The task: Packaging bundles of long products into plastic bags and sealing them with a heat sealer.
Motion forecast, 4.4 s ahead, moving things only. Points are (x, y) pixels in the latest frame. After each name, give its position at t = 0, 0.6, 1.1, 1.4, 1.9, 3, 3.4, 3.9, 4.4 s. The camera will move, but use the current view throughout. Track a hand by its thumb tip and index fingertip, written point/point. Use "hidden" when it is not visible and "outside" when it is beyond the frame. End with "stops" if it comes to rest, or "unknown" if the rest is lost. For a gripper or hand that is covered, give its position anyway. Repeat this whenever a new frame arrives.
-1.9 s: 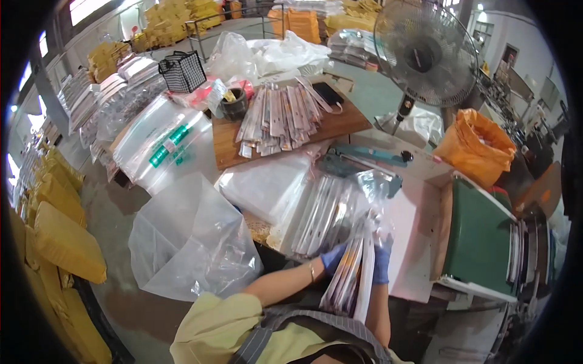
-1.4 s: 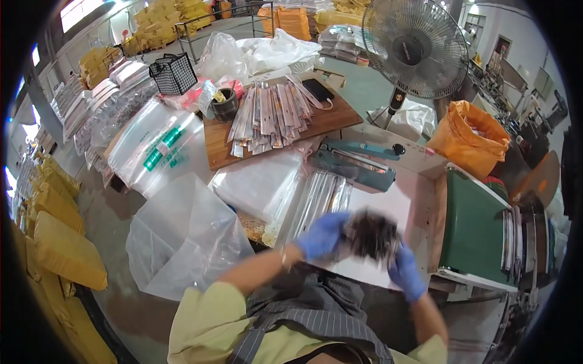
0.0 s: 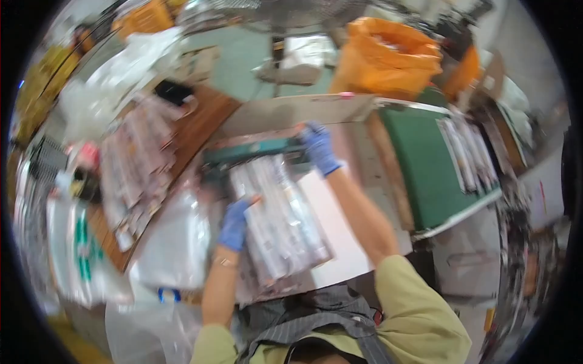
bundle of long wrapped sticks: (278, 217) (256, 237) (318, 298) (295, 302) hidden outside stops
small clear plastic bag: (276, 209) (250, 231) (304, 287) (285, 286) outside hidden hidden hidden hidden
bagged pack of long wrapped sticks: (260, 284) (282, 307) (299, 324) (308, 332) outside hidden hidden hidden hidden
small clear plastic bag: hidden hidden hidden hidden hidden (160, 283) (158, 272) (168, 284) (235, 256)
large translucent plastic sack: (153, 335) (153, 335) (153, 335) (153, 335) (194, 353) outside stops
left hand: (253, 203)/(258, 200) (238, 201)/(253, 199) (352, 235)/(362, 214) (291, 312)/(273, 278) outside (142, 298)/(138, 289) (194, 254)/(191, 252) (169, 251)/(153, 235) (289, 264)/(283, 236)
right hand: (293, 127)/(290, 128) (267, 166)/(288, 153) (295, 302)/(296, 271) (303, 304)/(292, 292) outside/(115, 363) outside (211, 273)/(216, 272) (226, 272)/(228, 271) (310, 217)/(315, 190)

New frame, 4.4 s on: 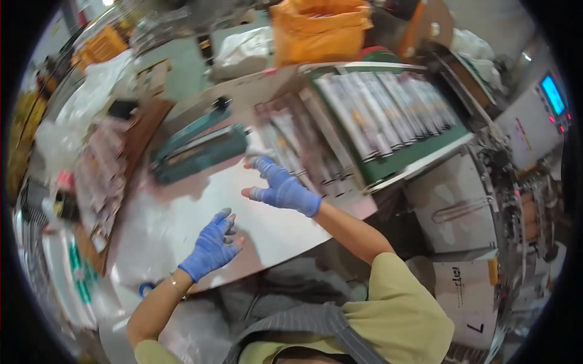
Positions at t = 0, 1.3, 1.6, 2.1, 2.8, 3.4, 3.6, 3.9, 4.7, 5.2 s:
bundle of long wrapped sticks: (364, 123) (280, 160) (288, 182) (276, 167) (238, 308) (205, 317) (221, 303) (246, 270) (159, 327) (177, 258)
small clear plastic bag: (159, 232) (159, 232) (159, 232) (159, 232) (161, 259) (138, 264) (150, 258) (198, 244) (167, 289) (178, 247)
left hand: (240, 240)/(232, 213) (267, 135)/(261, 136) (256, 165)/(263, 161) (226, 160)/(256, 148) (205, 264)/(191, 265) (191, 286)/(178, 278) (196, 250)/(201, 240) (240, 235)/(251, 231) (147, 188)/(150, 188) (251, 228)/(219, 183)
right hand: (248, 188)/(250, 162) (273, 128)/(287, 132) (271, 162)/(267, 148) (291, 226)/(302, 128) (218, 247)/(215, 250) (174, 269)/(161, 247) (191, 248)/(174, 217) (252, 205)/(240, 209) (251, 200)/(255, 198) (218, 157)/(223, 156)

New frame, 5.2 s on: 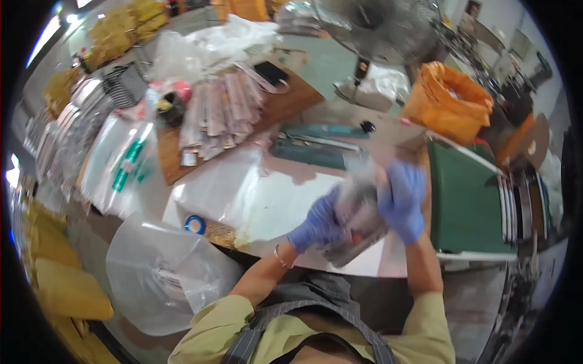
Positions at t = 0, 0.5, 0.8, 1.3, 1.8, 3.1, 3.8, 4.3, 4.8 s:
bundle of long wrapped sticks: (358, 214) (342, 176) (323, 196) (313, 197) (267, 225) stops
small clear plastic bag: (358, 207) (342, 190) (329, 201) (322, 194) (299, 207) stops
small clear plastic bag: hidden hidden (231, 190) (233, 182) (240, 180) (232, 178) (222, 201) (244, 198) (240, 198)
left hand: (361, 229)/(355, 184) (342, 167)/(341, 167) (319, 183)/(310, 179) (230, 183)/(226, 182) (244, 175)/(242, 176) (274, 187)/(269, 180) (238, 187)/(238, 184) (242, 228)/(240, 218) (216, 189)/(212, 188)
right hand: (382, 168)/(386, 169) (359, 105)/(359, 104) (370, 138)/(368, 140) (343, 161)/(349, 156) (280, 188)/(280, 181) (284, 189)/(286, 190) (286, 193)/(292, 191) (250, 240)/(259, 222) (278, 201)/(276, 212)

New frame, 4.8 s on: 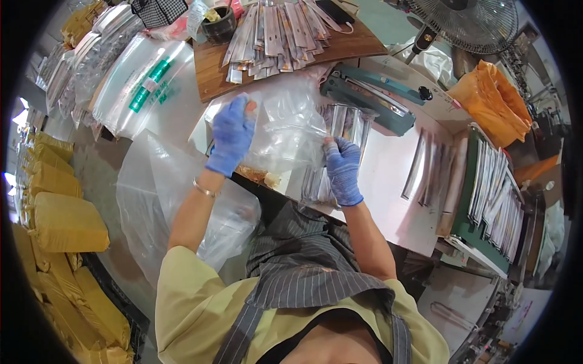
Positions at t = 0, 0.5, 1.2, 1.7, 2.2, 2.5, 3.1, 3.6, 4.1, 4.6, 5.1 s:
bundle of long wrapped sticks: (487, 196) (487, 196) (511, 201) (502, 198) (456, 177) (448, 174) (502, 169) (438, 241) (361, 248) (366, 244) (418, 246)
small clear plastic bag: (284, 127) (294, 102) hidden hidden (316, 123) (316, 123) (316, 123) (316, 123) (312, 135) (365, 160) (386, 224)
left hand: (265, 111)/(260, 109) (307, 135)/(316, 114) (415, 162)/(413, 144) (423, 157)/(422, 142) (431, 153)/(412, 131) (418, 166)/(409, 149) (429, 198)/(455, 116) (395, 196)/(399, 208) (308, 182)/(323, 168) (354, 190)/(366, 189) (347, 222)/(352, 214)
right hand: (329, 138)/(323, 149) (323, 119)/(343, 94) (513, 204)/(518, 210) (503, 201)/(501, 207) (446, 156)/(445, 163) (427, 164)/(415, 160) (443, 199)/(478, 154) (402, 181)/(392, 172) (312, 155)/(313, 152) (377, 170)/(378, 153) (398, 255)/(396, 241)

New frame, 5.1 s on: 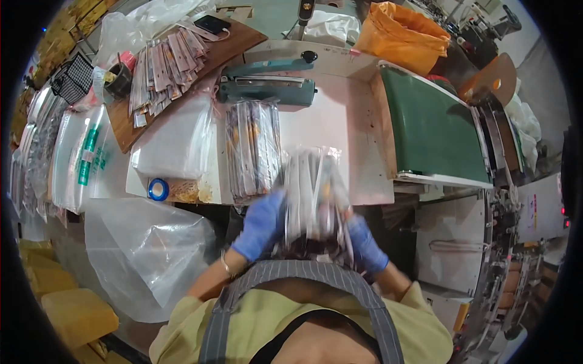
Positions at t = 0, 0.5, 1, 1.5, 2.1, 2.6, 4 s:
bundle of long wrapped sticks: (253, 150) (253, 150) (253, 150) (253, 150) (253, 150) (253, 150) (284, 236)
small clear plastic bag: (253, 146) (253, 146) (253, 146) (253, 146) (253, 146) (253, 146) (283, 233)
bundle of long wrapped sticks: (314, 202) (336, 127) (329, 114) (313, 132) (310, 157) (311, 153) (281, 203)
small clear plastic bag: (314, 193) (339, 120) (329, 112) (314, 130) (311, 154) (311, 146) (279, 195)
left hand: (279, 208)/(281, 199) (291, 80)/(299, 76) (324, 124)/(310, 86) (310, 121)/(304, 110) (306, 131)/(300, 119) (314, 124)/(314, 123) (285, 217)/(281, 203)
right hand: (340, 217)/(333, 205) (390, 125)/(393, 124) (331, 101)/(328, 82) (303, 83)/(310, 86) (307, 113)/(305, 112) (308, 51)/(307, 51) (297, 229)/(297, 220)

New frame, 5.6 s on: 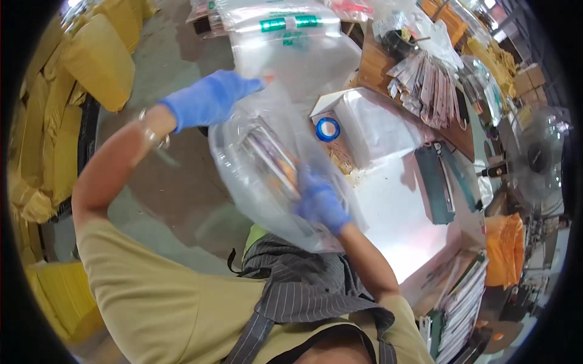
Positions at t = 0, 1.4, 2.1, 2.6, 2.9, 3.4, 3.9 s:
bundle of long wrapped sticks: (273, 162) hidden (293, 136) (293, 136) (293, 136) hidden hidden
small clear plastic bag: (271, 158) hidden (293, 136) (293, 136) (293, 136) hidden hidden
bundle of long wrapped sticks: (463, 309) (463, 309) (463, 309) (463, 309) (463, 309) (444, 283) (433, 250)
large translucent plastic sack: (278, 168) (235, 131) (249, 123) (272, 116) (272, 116) (272, 116) hidden
blue tape roll: (328, 129) (328, 129) (328, 129) (328, 129) (339, 124) (373, 150) hidden
left hand: (226, 105)/(264, 88) (138, 47)/(143, 49) (162, 46)/(163, 42) (338, 156)/(340, 143) (336, 135)/(334, 125) (413, 218)/(413, 215) (444, 221)/(442, 225)
right hand: (288, 191)/(298, 158) (331, 137)/(324, 139) (320, 150)/(315, 143) (344, 154)/(341, 148) (348, 162)/(345, 159) (467, 316)/(467, 320) (455, 246)/(459, 254)

